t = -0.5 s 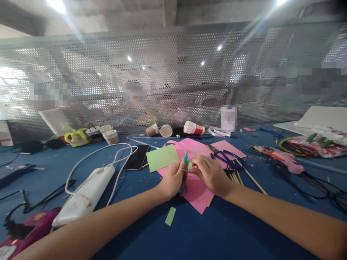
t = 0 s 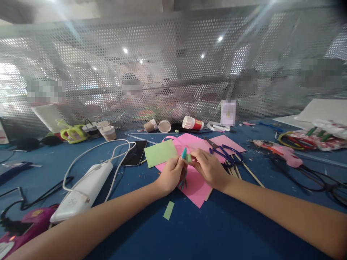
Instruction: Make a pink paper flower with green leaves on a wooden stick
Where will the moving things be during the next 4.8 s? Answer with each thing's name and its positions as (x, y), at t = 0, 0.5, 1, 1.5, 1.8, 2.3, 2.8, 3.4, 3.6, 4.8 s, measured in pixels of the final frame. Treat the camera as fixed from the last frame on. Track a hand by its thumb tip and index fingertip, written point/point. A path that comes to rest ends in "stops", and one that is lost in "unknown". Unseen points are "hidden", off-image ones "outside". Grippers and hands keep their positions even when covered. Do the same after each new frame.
right hand: (190, 160)/(190, 161) (194, 151)/(195, 164) (193, 155)/(195, 166) (193, 157)/(196, 166) (191, 158)/(194, 167) (190, 155)/(194, 167) (192, 153)/(196, 167) (187, 164)/(190, 165) (187, 163)/(190, 167) (191, 157)/(197, 168)

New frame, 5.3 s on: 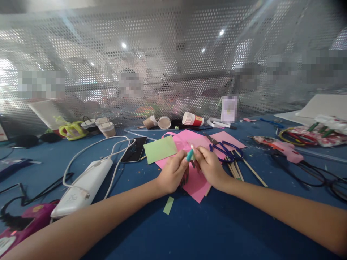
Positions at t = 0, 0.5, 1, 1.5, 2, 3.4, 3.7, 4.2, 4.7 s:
left hand: (191, 157)/(190, 166) (187, 161)/(186, 161) (186, 160)/(185, 162) (184, 160)/(184, 162) (184, 160)/(183, 163) (191, 164)/(186, 163) (189, 163)/(186, 162) (188, 162)/(185, 157) (186, 159)/(187, 157)
right hand: (193, 148)/(197, 162) (193, 149)/(197, 163) (198, 153)/(193, 164) (196, 156)/(191, 163) (197, 146)/(194, 157) (186, 155)/(189, 164) (187, 154)/(190, 162) (188, 151)/(192, 160) (193, 151)/(195, 161)

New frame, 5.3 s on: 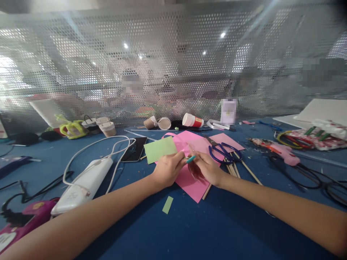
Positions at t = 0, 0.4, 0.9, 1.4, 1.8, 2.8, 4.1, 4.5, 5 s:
small green paper piece: (189, 157) (189, 159) (188, 162) stops
right hand: (191, 151)/(190, 164) (189, 152)/(189, 168) (188, 163)/(189, 165) (186, 167)/(190, 169) (189, 163)/(190, 166) (191, 158)/(190, 163) (191, 157)/(193, 170) stops

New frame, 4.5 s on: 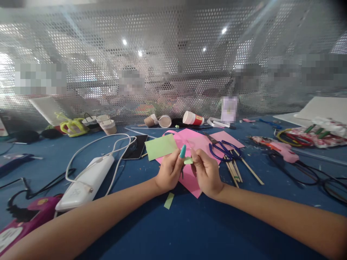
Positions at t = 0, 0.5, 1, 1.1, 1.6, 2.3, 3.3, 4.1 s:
small green paper piece: (188, 161) (187, 161) (187, 163) (188, 163) (187, 163) (188, 161) (187, 154) (186, 159)

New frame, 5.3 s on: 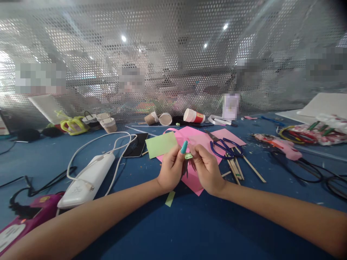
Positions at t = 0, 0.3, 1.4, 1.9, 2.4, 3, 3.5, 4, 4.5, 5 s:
left hand: (185, 149)/(184, 161) (185, 148)/(185, 160) (185, 151)/(184, 159) (184, 152)/(186, 159) (184, 155)/(185, 162) (180, 156)/(182, 162) (186, 156)/(187, 161) (185, 155)/(186, 163) (181, 154)/(182, 162) (180, 158)/(183, 165)
right hand: (191, 151)/(194, 163) (191, 150)/(194, 162) (192, 151)/(193, 161) (192, 153)/(194, 165) (197, 148)/(197, 161) (196, 151)/(195, 159) (193, 154)/(193, 164) (191, 153)/(192, 164) (191, 156)/(192, 166) (191, 158)/(191, 168)

